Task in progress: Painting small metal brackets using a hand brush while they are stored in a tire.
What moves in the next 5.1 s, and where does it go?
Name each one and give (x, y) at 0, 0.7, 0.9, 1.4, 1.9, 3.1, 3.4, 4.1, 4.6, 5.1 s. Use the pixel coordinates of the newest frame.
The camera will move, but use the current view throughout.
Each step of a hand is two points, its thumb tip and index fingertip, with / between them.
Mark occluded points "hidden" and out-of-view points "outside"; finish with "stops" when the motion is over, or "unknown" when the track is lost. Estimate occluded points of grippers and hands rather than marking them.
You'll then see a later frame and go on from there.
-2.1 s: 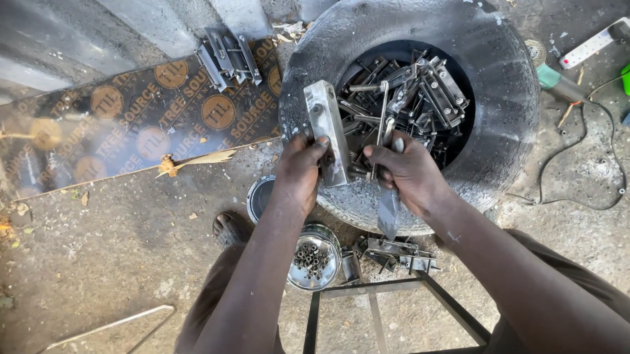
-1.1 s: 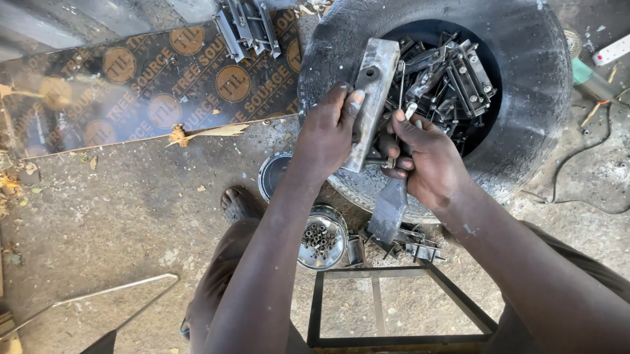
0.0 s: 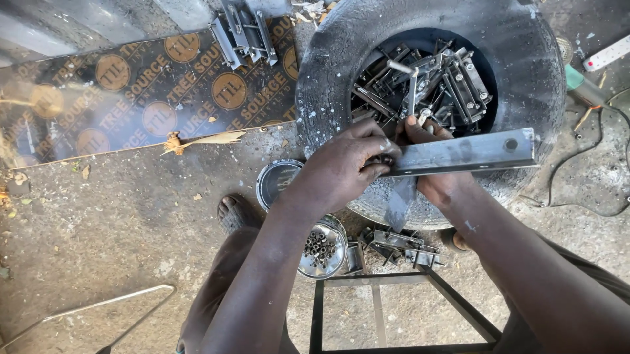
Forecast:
steel angle bracket with bolt fitting: (455, 154) (388, 188) (371, 205) (386, 148) (394, 141) (384, 146) (395, 142) (339, 133) (308, 136) (275, 140)
grey paint brush: (406, 185) (421, 152) (421, 159) (432, 165) (427, 169) (421, 176) (423, 179) (444, 172) (438, 221) (442, 210)
flat metal bar with two bolts: (411, 103) (421, 95) (425, 91) (447, 83) (466, 80) (448, 83) (459, 78) (438, 124) (382, 200) (376, 185)
left hand: (383, 171)/(393, 162) (372, 155)/(370, 148) (372, 145)/(369, 145) (377, 149)/(381, 148) (386, 147)/(387, 140) (378, 146)/(383, 139) (374, 138)/(361, 121) (334, 117)/(347, 122) (311, 109)/(319, 119) (266, 117)/(280, 119)
right hand: (407, 117)/(418, 136) (413, 120)/(408, 130) (417, 119)/(410, 131) (433, 111)/(423, 127) (454, 99)/(440, 114) (440, 104)/(426, 120) (463, 95)/(450, 109) (417, 141)/(406, 141) (391, 210)/(385, 203) (381, 202)/(384, 193)

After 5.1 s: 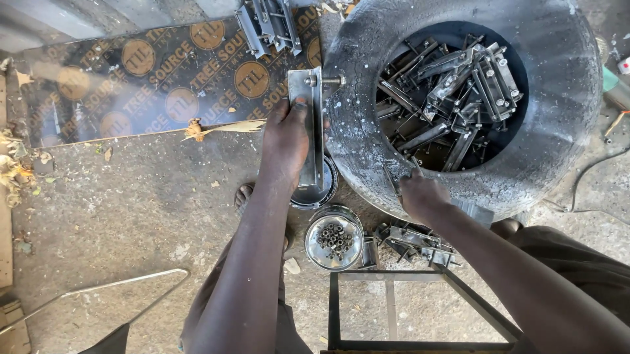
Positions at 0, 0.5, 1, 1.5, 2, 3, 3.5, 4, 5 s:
steel angle bracket with bolt fitting: (306, 128) (359, 167) (388, 154) (302, 111) (215, 92) (245, 93) (278, 103) (319, 107) (364, 115)
grey paint brush: (465, 209) (419, 128) (474, 157) (444, 122) (320, 185) (318, 175) (328, 171) (414, 107) (395, 116)
left hand: (299, 104)/(312, 107) (356, 149)/(363, 147) (365, 179)/(360, 174) (298, 129)/(313, 139) (219, 111)/(235, 121) (238, 118)/(245, 132) (270, 127)/(273, 137) (306, 125)/(309, 142) (344, 145)/(338, 154)
right hand: (402, 198)/(404, 189) (395, 136)/(398, 136) (411, 112)/(411, 133) (448, 48)/(448, 43) (311, 170)/(326, 186) (316, 175)/(324, 179) (334, 160)/(336, 168) (435, 75)/(429, 90) (396, 90)/(395, 106)

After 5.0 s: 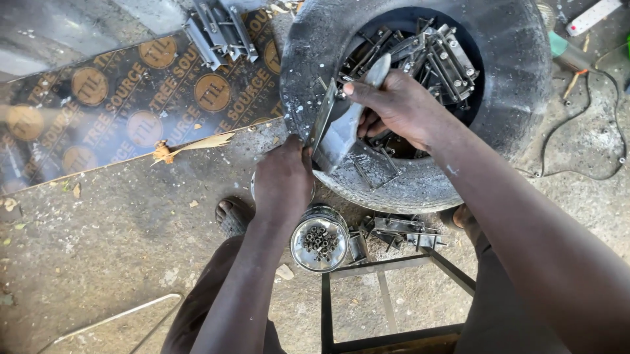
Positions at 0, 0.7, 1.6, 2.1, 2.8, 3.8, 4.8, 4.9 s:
steel angle bracket with bolt fitting: (323, 118) (329, 126) (333, 125) (335, 117) (336, 118) (326, 172) (359, 117) (359, 120)
grey paint brush: (351, 116) (385, 66) (406, 74) (425, 60) (425, 62) (485, 45) (409, 49) (412, 46)
left hand: (308, 151)/(304, 160) (307, 147)/(304, 150) (307, 149)/(302, 152) (305, 147)/(301, 139) (308, 144)/(306, 142) (311, 176)/(309, 183) (343, 148)/(339, 152) (341, 147)/(339, 152)
right hand: (346, 91)/(351, 105) (382, 49)/(390, 54) (401, 50)/(409, 65) (436, 34)/(432, 49) (436, 37)/(429, 53) (504, 1)/(504, 31) (401, 32)/(418, 48) (404, 29)/(427, 48)

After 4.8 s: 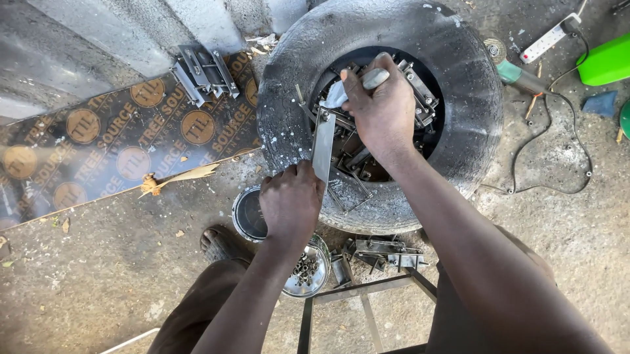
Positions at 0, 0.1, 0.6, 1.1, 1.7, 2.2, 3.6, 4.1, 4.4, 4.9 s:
steel angle bracket with bolt fitting: (323, 146) (322, 148) (323, 149) (324, 145) (325, 154) (297, 121) (295, 149) (282, 142) (281, 145) (285, 149)
grey paint brush: (352, 88) (354, 86) (344, 102) (359, 80) (353, 94) (397, 103) (343, 131) (327, 137) (324, 137) (319, 143)
left hand: (310, 174)/(306, 178) (308, 173)/(306, 178) (311, 175)/(308, 176) (309, 172)/(307, 177) (312, 183)/(308, 182) (276, 161)/(291, 156) (280, 142)/(280, 127) (272, 143)/(281, 144) (273, 143)/(283, 145) (276, 148)/(282, 146)
right hand: (344, 74)/(359, 87) (346, 71)/(367, 87) (343, 84)/(348, 94) (351, 63)/(365, 76) (345, 76)/(358, 87) (379, 83)/(368, 72) (316, 142)/(318, 134) (305, 141)/(307, 145) (305, 142)/(311, 147) (308, 149)/(308, 149)

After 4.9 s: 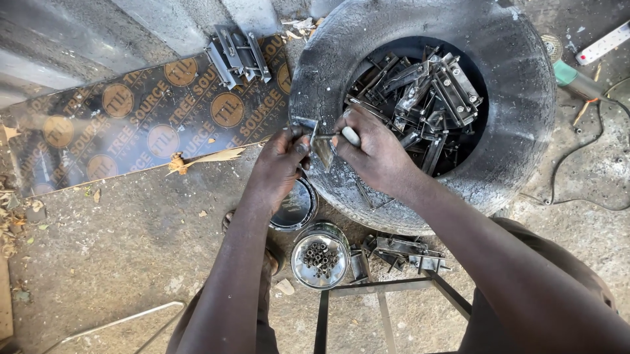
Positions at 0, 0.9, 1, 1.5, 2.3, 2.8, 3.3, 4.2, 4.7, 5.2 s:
grey paint brush: (351, 137) (355, 136) (357, 134) (351, 136) (353, 144) (368, 127) (372, 164) (373, 163) (370, 155) (375, 159)
right hand: (339, 143)/(339, 142) (338, 139)/(338, 135) (339, 137)/(340, 133) (338, 139)/(335, 136) (342, 141)/(347, 134) (344, 125)/(345, 134) (336, 139)/(344, 128) (351, 137)/(331, 118) (331, 141)/(335, 138) (341, 130)/(340, 130)

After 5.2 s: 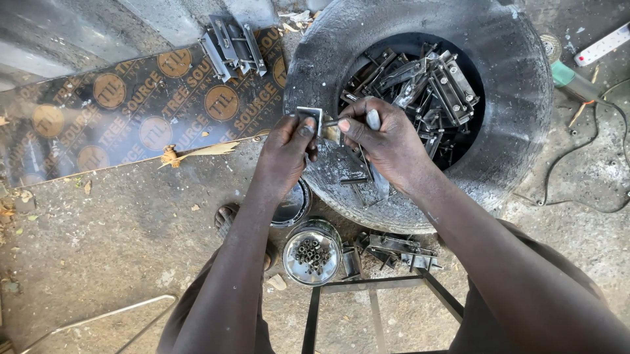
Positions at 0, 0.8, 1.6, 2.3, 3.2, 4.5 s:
grey paint brush: (376, 152) (371, 153) (370, 149) (370, 148) (373, 147) (367, 125)
left hand: (311, 120)/(320, 129) (307, 111)/(317, 110) (300, 111)/(316, 123) (304, 110)/(316, 107) (305, 112)/(315, 101) (310, 116)/(316, 107)
right hand: (342, 122)/(341, 122) (345, 113)/(342, 113) (344, 111)/(340, 113) (345, 111)/(340, 112) (346, 109)/(341, 111) (333, 127)/(337, 114)

